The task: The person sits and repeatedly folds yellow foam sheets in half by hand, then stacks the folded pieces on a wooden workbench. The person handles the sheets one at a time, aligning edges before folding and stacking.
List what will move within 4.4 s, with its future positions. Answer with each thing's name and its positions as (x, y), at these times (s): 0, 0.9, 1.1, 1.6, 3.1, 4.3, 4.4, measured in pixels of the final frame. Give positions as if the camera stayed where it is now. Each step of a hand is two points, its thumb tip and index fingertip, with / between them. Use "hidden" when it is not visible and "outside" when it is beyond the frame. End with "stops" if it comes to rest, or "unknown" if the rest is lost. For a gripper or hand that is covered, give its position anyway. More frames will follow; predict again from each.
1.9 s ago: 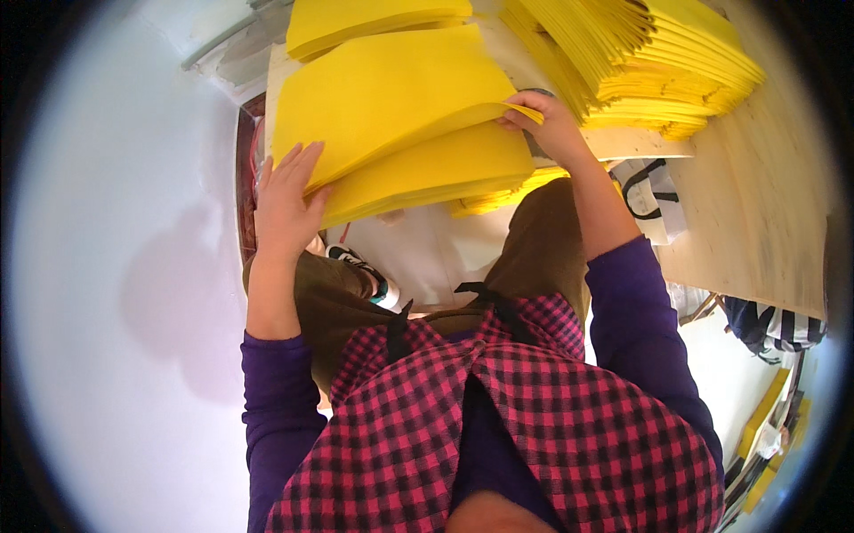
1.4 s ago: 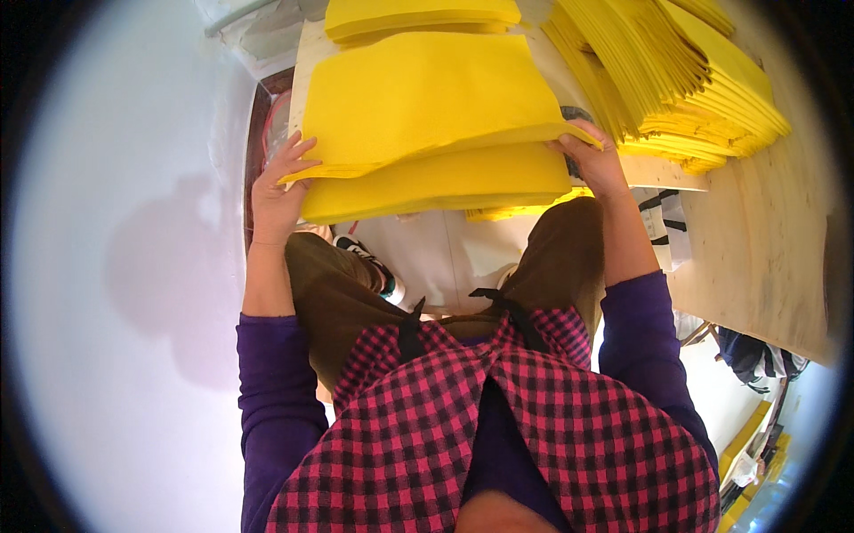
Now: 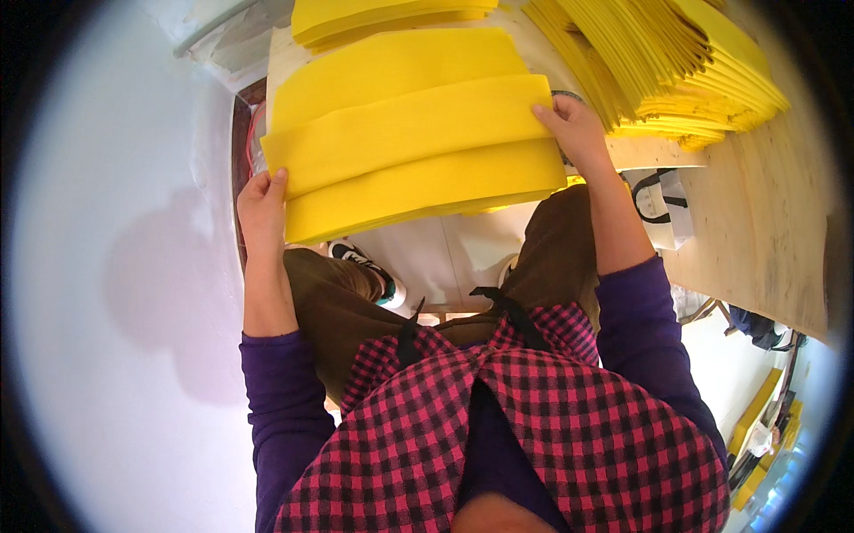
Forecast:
yellow foam sheet: (407, 109) (407, 103) (410, 100) (406, 101) (413, 97) stops
right hand: (533, 108)/(538, 115) (358, 207)/(359, 134) (365, 184)/(372, 123) (463, 139)/(479, 96) (453, 155)/(469, 108) (528, 99)/(523, 103) (526, 98)/(522, 103)

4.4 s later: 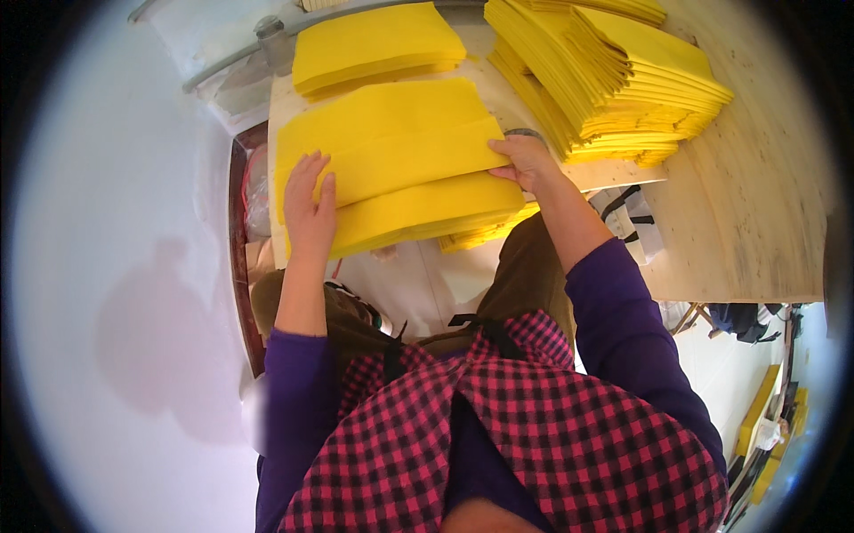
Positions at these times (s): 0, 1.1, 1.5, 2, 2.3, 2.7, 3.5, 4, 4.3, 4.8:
yellow foam sheet: (394, 137) (397, 144) (399, 147) (400, 148) (400, 147) (403, 162) (408, 161) (414, 162) (409, 158) (420, 158)
left hand: (331, 176)/(321, 154) (278, 170)/(281, 166) (288, 163)/(282, 154) (297, 137)/(299, 130) (286, 146)/(285, 136) (296, 172)/(293, 169) (370, 141)/(366, 114) (378, 167)/(374, 140) stops
right hand: (489, 138)/(487, 143) (510, 127)/(505, 136) (502, 124)/(505, 121) (480, 101)/(479, 100) (493, 105)/(491, 100) (495, 126)/(496, 119) (496, 127)/(496, 120) (521, 111)/(515, 102) (423, 159)/(424, 127) (517, 121)/(520, 125)

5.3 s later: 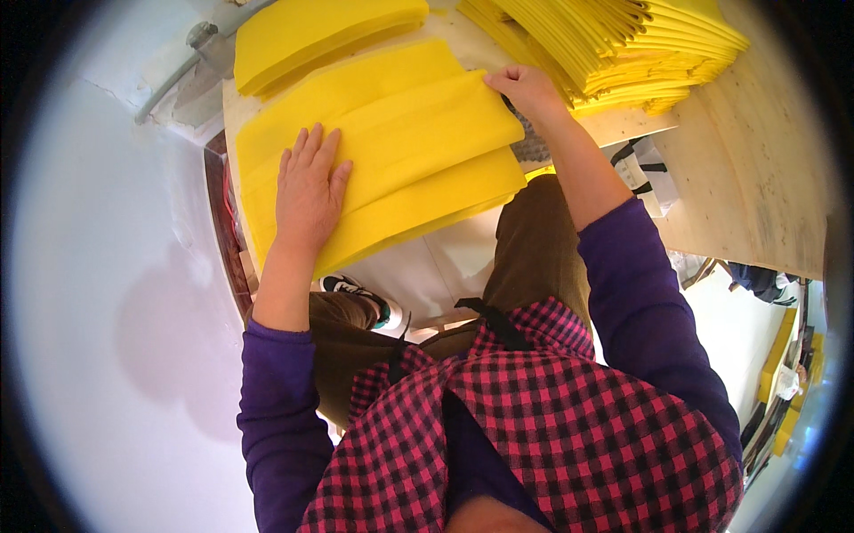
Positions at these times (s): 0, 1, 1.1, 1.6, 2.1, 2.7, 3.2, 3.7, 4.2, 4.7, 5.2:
yellow foam sheet: (391, 144) (374, 157) (376, 157) (370, 155) (369, 155) (382, 142) (384, 143) (378, 139) (388, 143) outside hidden
right hand: (484, 77)/(490, 88) (360, 157)/(377, 109) (388, 147)/(408, 98) (415, 128)/(442, 85) (413, 130)/(440, 86) (491, 79)/(502, 64) (443, 95)/(437, 79) (457, 74)/(443, 58) (533, 70)/(515, 46) unknown

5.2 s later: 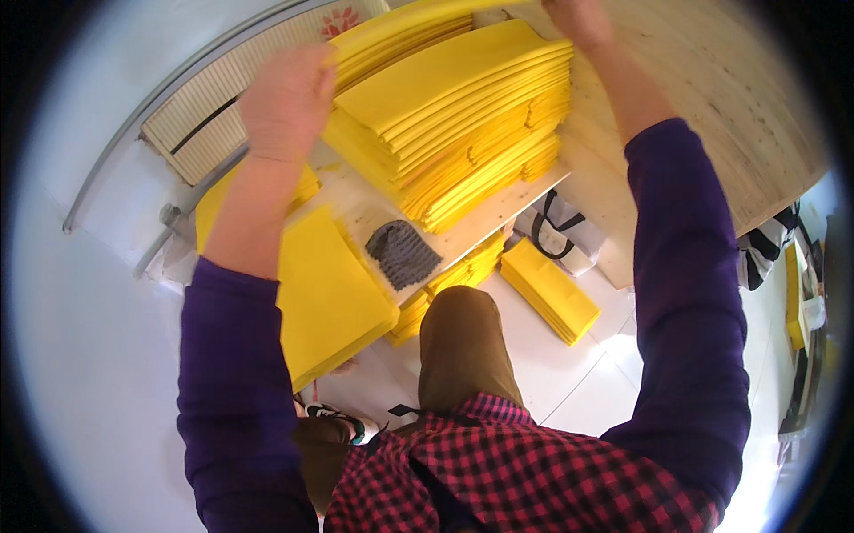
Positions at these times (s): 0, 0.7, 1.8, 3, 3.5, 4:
yellow foam sheet: (427, 16) (454, 64) (439, 66) stops
left hand: (329, 68)/(326, 51) (389, 120)/(402, 103) (339, 192)/(337, 148) (239, 419)/(232, 403) (222, 401)/(222, 387) (246, 389)/(236, 374)
right hand: outside/(539, 1) (558, 48)/(543, 42) (580, 62)/(579, 34) (412, 240)/(420, 238) (396, 280)/(393, 271) (392, 283)/(391, 274)

